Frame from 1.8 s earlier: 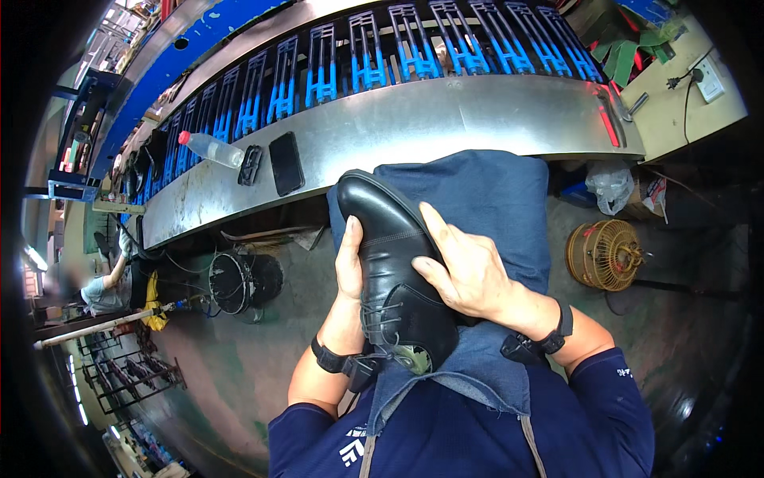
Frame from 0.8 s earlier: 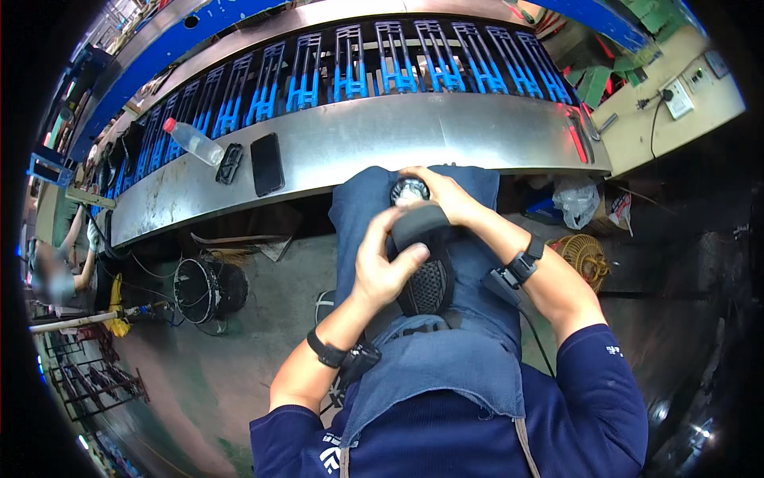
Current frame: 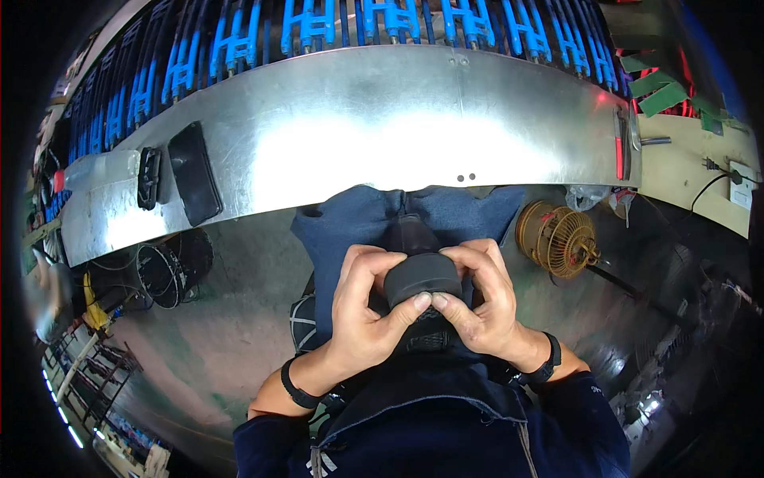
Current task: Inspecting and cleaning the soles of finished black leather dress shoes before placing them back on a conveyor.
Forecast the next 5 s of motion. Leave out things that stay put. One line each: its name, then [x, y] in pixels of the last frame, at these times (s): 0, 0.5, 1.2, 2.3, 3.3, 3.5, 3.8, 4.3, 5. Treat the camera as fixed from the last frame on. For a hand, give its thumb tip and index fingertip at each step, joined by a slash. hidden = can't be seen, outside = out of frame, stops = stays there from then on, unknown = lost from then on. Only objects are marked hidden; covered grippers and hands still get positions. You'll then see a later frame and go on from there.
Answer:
black leather dress shoe: [420, 281] [421, 285] [476, 393] [443, 383] [446, 304] [442, 308] [440, 299] [435, 306] [468, 334]
left hand: [429, 297]/[405, 265] [425, 319]/[417, 269] [440, 413]/[419, 310] [433, 405]/[373, 324] [442, 326]/[416, 254] [458, 283]/[426, 188] [456, 258]/[430, 188] [452, 265]/[416, 197] [404, 352]/[430, 314]
right hand: [431, 297]/[445, 253] [444, 308]/[436, 235] [526, 379]/[465, 363] [452, 419]/[472, 346] [455, 291]/[486, 196] [455, 274]/[476, 185] [452, 253]/[469, 181] [449, 263]/[448, 205] [540, 317]/[516, 299]

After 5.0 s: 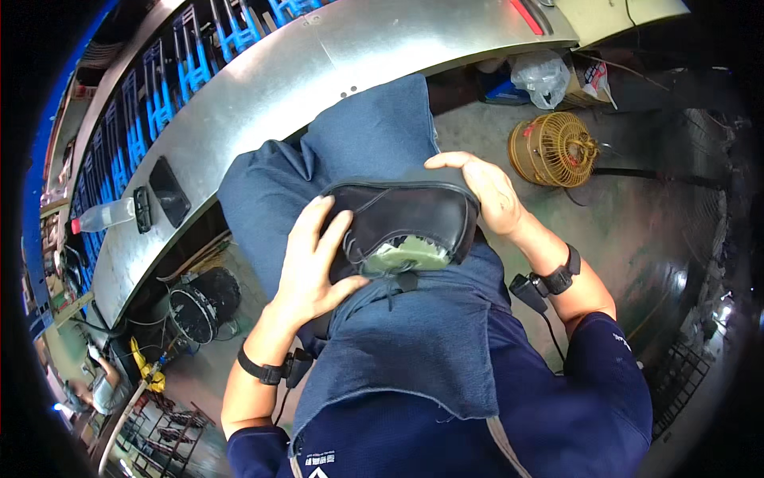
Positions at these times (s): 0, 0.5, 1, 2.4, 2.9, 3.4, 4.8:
black leather dress shoe: [400, 225] [406, 194] [222, 82] hidden hidden hidden hidden
black leather dress shoe: hidden hidden hidden hidden outside [365, 30] [435, 219]
left hand: [359, 276]/[348, 213] [386, 238]/[386, 163] [187, 63]/[208, 59] [282, 65]/[265, 51] [279, 63]/[261, 50] unknown
right hand: [467, 170]/[436, 166] [457, 129]/[426, 142] [395, 49]/[394, 23] outside outside [426, 54]/[435, 25] [419, 149]/[397, 131]

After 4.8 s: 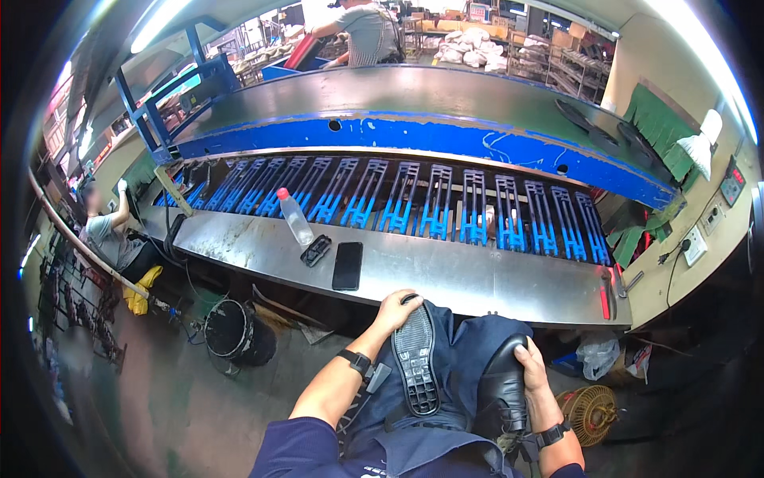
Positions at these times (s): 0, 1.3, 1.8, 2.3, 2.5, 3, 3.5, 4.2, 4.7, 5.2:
black leather dress shoe: [504, 394] [470, 390] [467, 390] [470, 392] [470, 392] [492, 376] [511, 369] [506, 376] [433, 364] [450, 366]
black rubber shoe sole: [415, 356] [404, 369] [400, 372] [393, 382] [393, 382] [429, 365] [463, 362] [479, 379] [428, 351] [444, 348]
left hand: [422, 301]/[419, 297] [440, 336]/[475, 339] [437, 336]/[474, 345] [460, 381]/[468, 345] [461, 388]/[465, 342] [488, 377]/[479, 331] [492, 359]/[501, 317] [497, 374]/[499, 323] [409, 328]/[437, 324] [432, 333]/[452, 334]
right hand: [521, 352]/[511, 340] [495, 386]/[462, 389] [489, 386]/[462, 392] [485, 393]/[464, 396] [488, 388]/[464, 393] [509, 372]/[477, 375] [524, 361]/[493, 355] [528, 362]/[492, 357] [451, 375]/[472, 373] [456, 353]/[476, 321]

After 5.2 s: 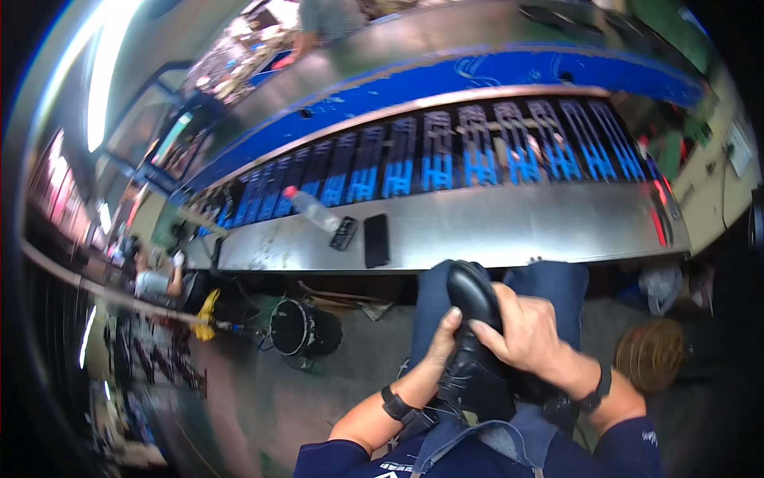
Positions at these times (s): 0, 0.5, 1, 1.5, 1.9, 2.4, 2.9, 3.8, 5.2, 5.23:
black leather dress shoe: [477, 341] [473, 335] [483, 325] [493, 268] [499, 250] [501, 291] [509, 355] [487, 325] [504, 214] [488, 198]
black rubber shoe sole: [497, 305] [490, 326] [484, 344] [492, 317] [497, 304] [492, 341] hidden hidden [519, 237] [501, 220]
left hand: [453, 306]/[483, 299] [462, 272]/[485, 280] [481, 325]/[477, 294] [494, 295]/[483, 275] [496, 292]/[488, 270] [489, 319]/[498, 282] [493, 361]/[491, 309] [489, 301]/[483, 279] [488, 221]/[478, 220] [479, 199]/[467, 202]
right hand: [478, 328]/[497, 288] [497, 378]/[503, 350] [480, 290]/[481, 258] [500, 300]/[510, 277] [503, 294]/[517, 267] [493, 322]/[480, 309] [515, 305]/[509, 294] [496, 303]/[510, 273] [596, 217]/[593, 217] [601, 214]/[604, 208]

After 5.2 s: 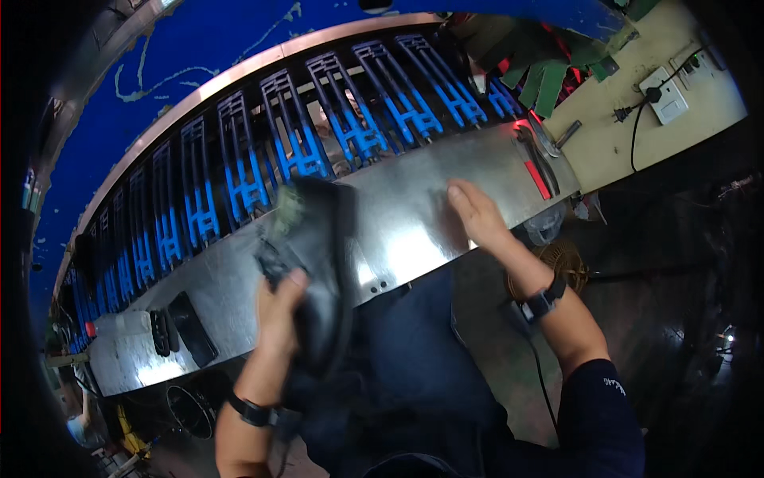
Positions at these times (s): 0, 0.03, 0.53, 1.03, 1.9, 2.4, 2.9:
black leather dress shoe: [313, 269] [282, 245] [179, 171] [179, 171] [179, 171] [179, 171] hidden
black rubber shoe sole: [349, 269] [316, 251] hidden hidden hidden hidden hidden
black leather dress shoe: hidden hidden hidden hidden [431, 195] [418, 182] [421, 180]
left hand: [296, 276]/[285, 263] [272, 245]/[263, 239] [267, 186]/[243, 169] [342, 220]/[320, 194] [497, 83]/[489, 19] outside unknown
right hand: [451, 199]/[445, 193] [457, 189]/[458, 176] [453, 181]/[462, 154] [464, 87]/[478, 80] [466, 223]/[478, 196] [432, 225]/[449, 194] [437, 218]/[456, 191]

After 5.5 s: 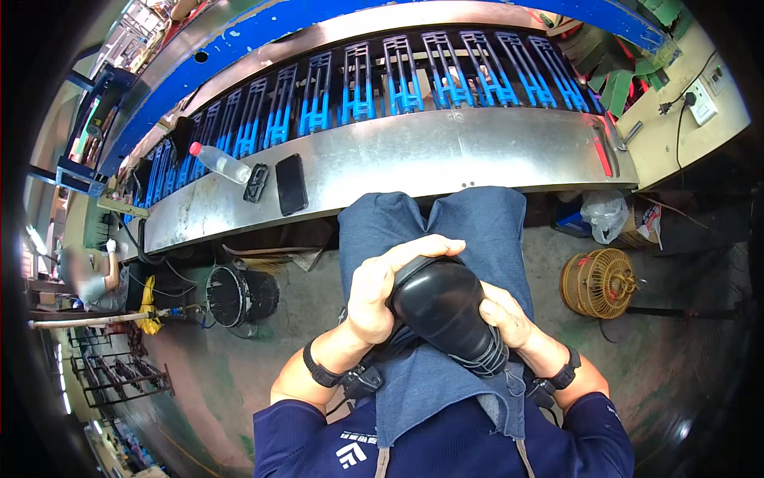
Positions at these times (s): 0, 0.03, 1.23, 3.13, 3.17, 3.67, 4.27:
black leather dress shoe: [446, 313] [447, 313] [482, 285] [379, 294] [378, 293] [381, 310] [386, 313]
black rubber shoe sole: [408, 270] [408, 270] [450, 249] [408, 267] [408, 265] [415, 282] [402, 278]
left hand: [379, 265]/[445, 244] [381, 265]/[444, 244] [480, 301]/[440, 218] [376, 251]/[355, 199] [376, 251]/[353, 200] [377, 273]/[345, 205] [345, 243]/[371, 222]
right hand: [480, 304]/[449, 286] [480, 304]/[449, 286] [509, 270]/[468, 271] [398, 256]/[377, 204] [397, 262]/[376, 206] [400, 269]/[371, 231] [423, 328]/[417, 282]

